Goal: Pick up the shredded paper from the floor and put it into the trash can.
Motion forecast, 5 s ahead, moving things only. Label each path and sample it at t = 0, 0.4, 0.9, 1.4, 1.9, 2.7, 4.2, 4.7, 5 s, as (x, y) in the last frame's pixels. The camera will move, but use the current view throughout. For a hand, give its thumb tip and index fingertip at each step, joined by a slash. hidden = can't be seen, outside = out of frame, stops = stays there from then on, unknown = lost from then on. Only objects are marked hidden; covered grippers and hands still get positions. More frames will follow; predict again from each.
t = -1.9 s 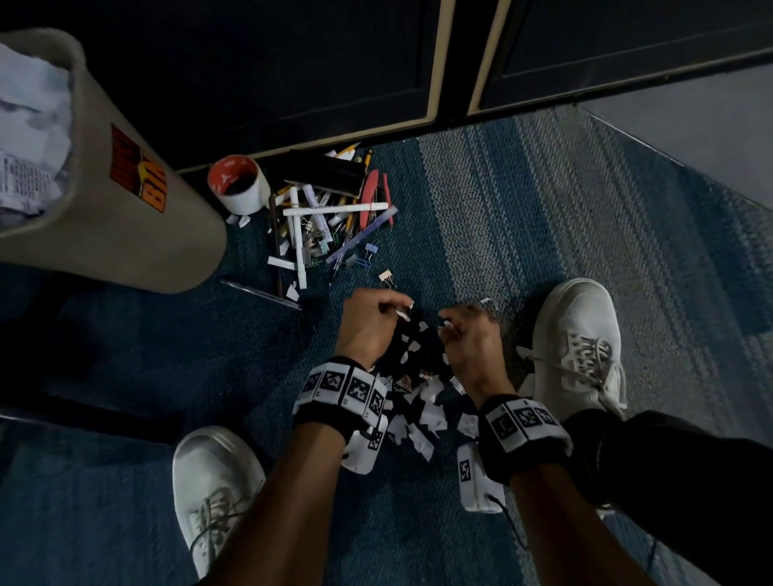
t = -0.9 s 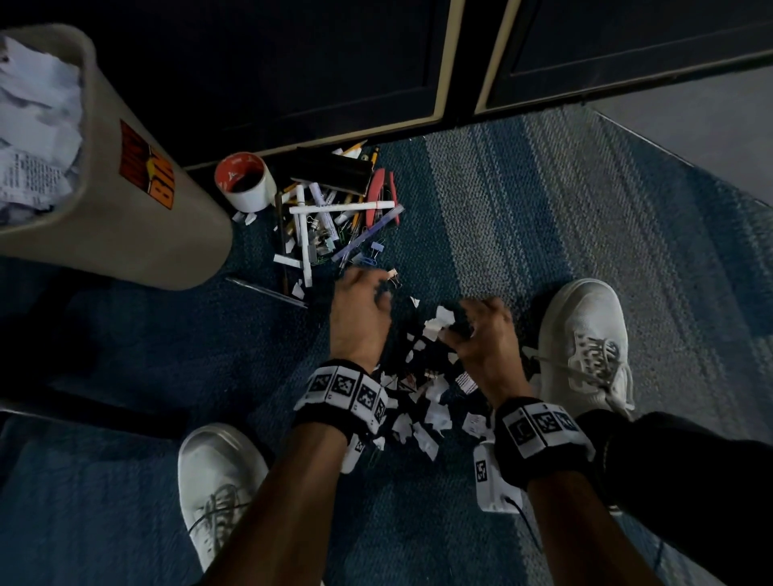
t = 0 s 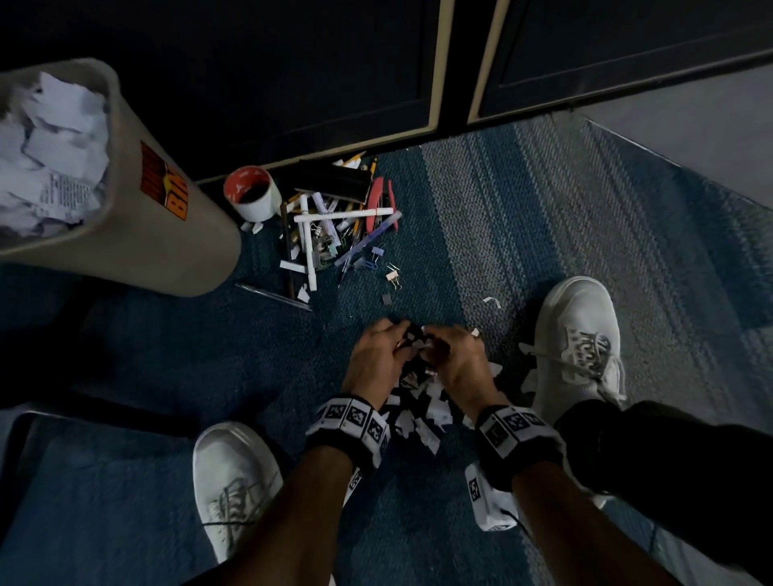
bunch of white paper scraps: hidden hidden (423, 331) (439, 342) (433, 336) (424, 328) (202, 184) outside hidden
bunch of white paper scraps: (423, 343) (423, 338) (472, 339) (454, 358) (467, 335) (487, 302) (220, 126) (50, 117) hidden
left hand: (408, 347)/(407, 323) (402, 354)/(411, 350) (421, 340)/(422, 317) (422, 344)/(427, 348) (440, 341)/(443, 348) (419, 335)/(423, 317) (187, 179)/(198, 168) outside (59, 228)/(70, 211)
right hand: (433, 351)/(422, 334) (419, 354)/(413, 353) (474, 348)/(476, 345) (459, 357)/(461, 370) (460, 363)/(451, 370) (502, 310)/(492, 313) (205, 140)/(199, 145) (108, 145)/(60, 104) (167, 139)/(132, 124)

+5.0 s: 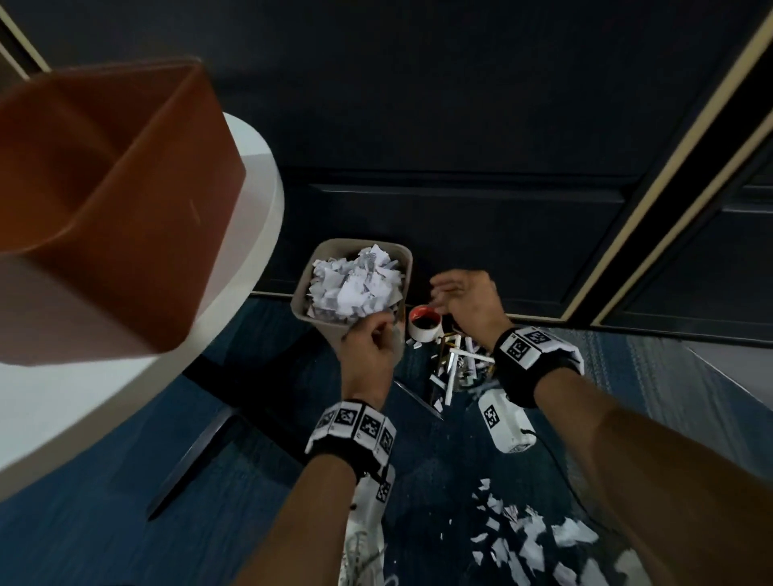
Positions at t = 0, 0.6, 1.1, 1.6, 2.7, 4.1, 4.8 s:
pile of shredded white paper: (525, 538) (525, 538) (533, 541) (514, 535) (535, 556) (503, 533) (535, 548)
dark binder clip: hidden hidden hidden hidden (525, 466) (524, 406) (524, 406)
left hand: (394, 330)/(401, 324) (503, 559)/(506, 568) (508, 512)/(522, 490) (502, 506)/(504, 509) (532, 469)/(533, 464) (485, 512)/(486, 501) (532, 573)/(513, 513)
right hand: (448, 302)/(435, 292) (561, 581)/outside (557, 548)/(558, 545) (534, 530)/(524, 532) (563, 536)/(557, 526) (507, 521)/(505, 522) (556, 552)/(576, 524)

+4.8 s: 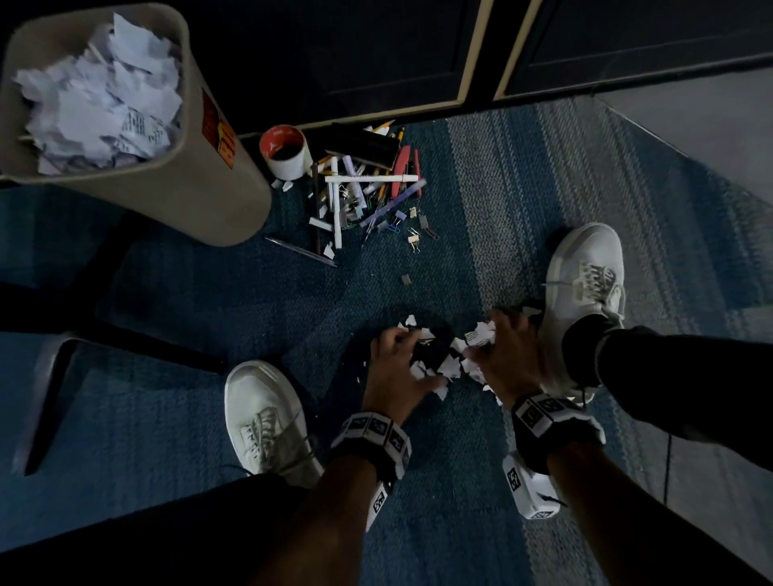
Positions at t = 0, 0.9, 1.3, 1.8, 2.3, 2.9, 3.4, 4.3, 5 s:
pile of shredded white paper: (449, 359) (461, 367) (463, 376) (449, 358) (432, 369) (424, 361) (422, 353) (415, 353) (404, 344)
left hand: (446, 383)/(425, 336) (432, 364)/(438, 366) (458, 389)/(466, 360) (426, 341)/(430, 343) (417, 361)/(416, 351) (401, 342)/(407, 351) (403, 342)/(407, 341) (405, 350)/(410, 356) (395, 340)/(401, 335)
right hand: (470, 355)/(488, 325) (478, 377)/(499, 354) (464, 390)/(460, 386) (466, 358)/(487, 323) (445, 368)/(442, 365) (447, 363)/(440, 370) (432, 338)/(437, 320) (426, 339)/(421, 343) (414, 334)/(407, 328)

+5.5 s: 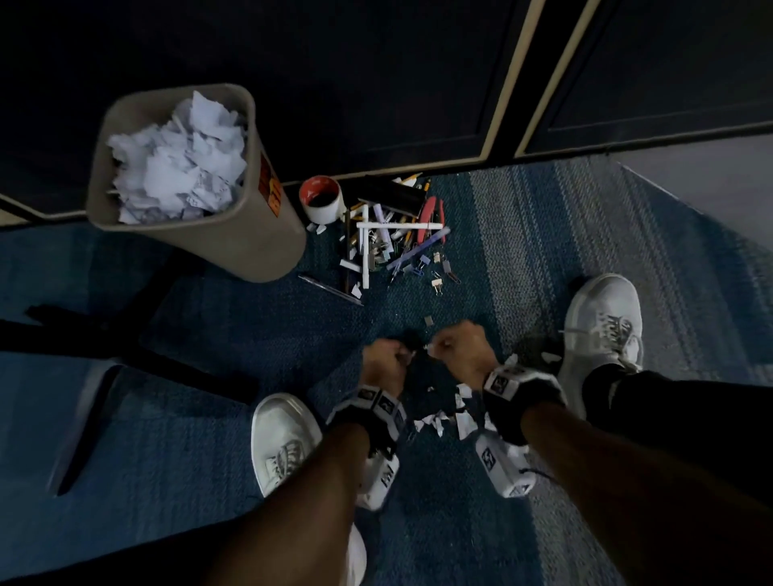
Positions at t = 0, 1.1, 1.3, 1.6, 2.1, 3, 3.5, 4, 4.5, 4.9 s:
pile of shredded white paper: (419, 350) (130, 125) (154, 141) (181, 155) hidden hidden hidden hidden hidden hidden
left hand: (402, 358)/(411, 368) (130, 133)/(152, 142) (117, 166)/(118, 115) (178, 155)/(186, 136) (427, 365)/(425, 357) (431, 431)/(432, 410) (427, 409)/(429, 410) (439, 448)/(442, 407) (440, 416)/(437, 414) (427, 405)/(430, 403)
right hand: (437, 349)/(433, 355) (181, 124)/(168, 116) (212, 131)/(192, 122) (272, 158)/(257, 160) (487, 401)/(488, 392) (448, 443)/(459, 422) (465, 408)/(467, 388) (475, 412)/(465, 416) (463, 437)/(463, 435) (459, 435)/(460, 434)

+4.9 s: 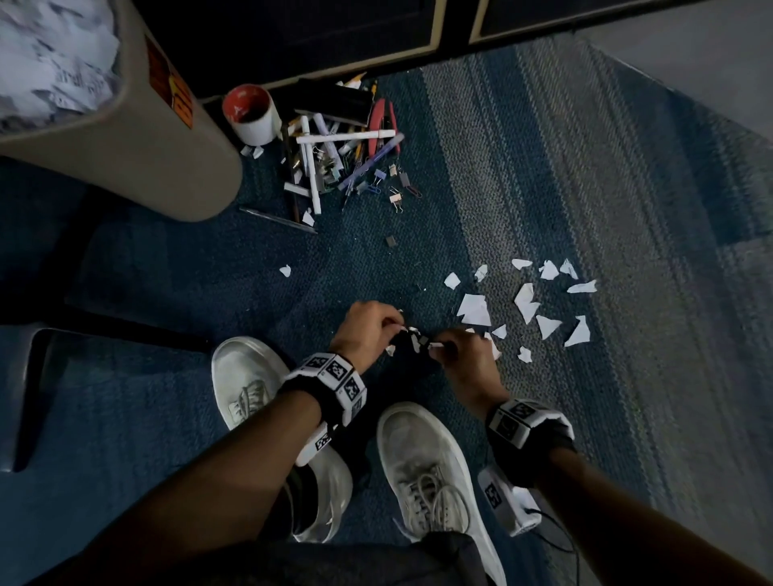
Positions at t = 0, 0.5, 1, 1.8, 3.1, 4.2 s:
handful of torn white paper: (419, 340) (402, 348) (398, 312) (434, 315) (477, 324) outside
left hand: (397, 326)/(400, 324) (390, 349)/(394, 351) (394, 316)/(400, 307) (423, 313)/(432, 316) (452, 304)/(455, 311) outside
right hand: (433, 351)/(434, 350) (411, 346)/(410, 348) (454, 339)/(451, 348) (492, 339)/(491, 346) (492, 340)/(491, 346) outside

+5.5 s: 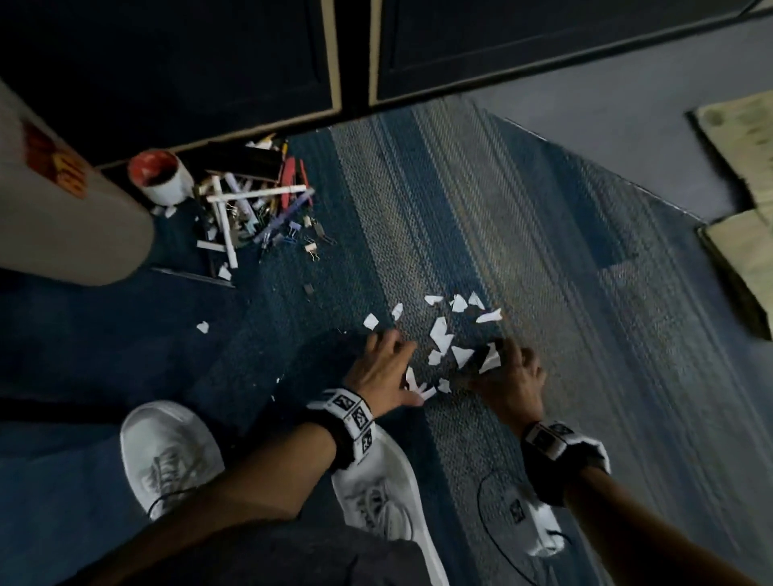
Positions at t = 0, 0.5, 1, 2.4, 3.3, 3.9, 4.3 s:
small white paper bits: (417, 385) (434, 385) (402, 358) (392, 381) (393, 359) (391, 368) (400, 385)
larger torn white paper pieces: (490, 359) (465, 358) (450, 354) (447, 381) (450, 359) (444, 369) (435, 378)
left hand: (422, 403)/(414, 345) (418, 393)/(421, 396) (393, 359)/(401, 353) (395, 392)/(402, 380) (391, 361)/(397, 339) (393, 374)/(396, 378) (395, 397)/(401, 388)
right hand: (460, 381)/(494, 349) (474, 360)/(469, 350) (453, 360)/(455, 363) (447, 381)/(449, 372) (447, 370)/(452, 356) (444, 372)/(451, 379) (431, 385)/(430, 382)

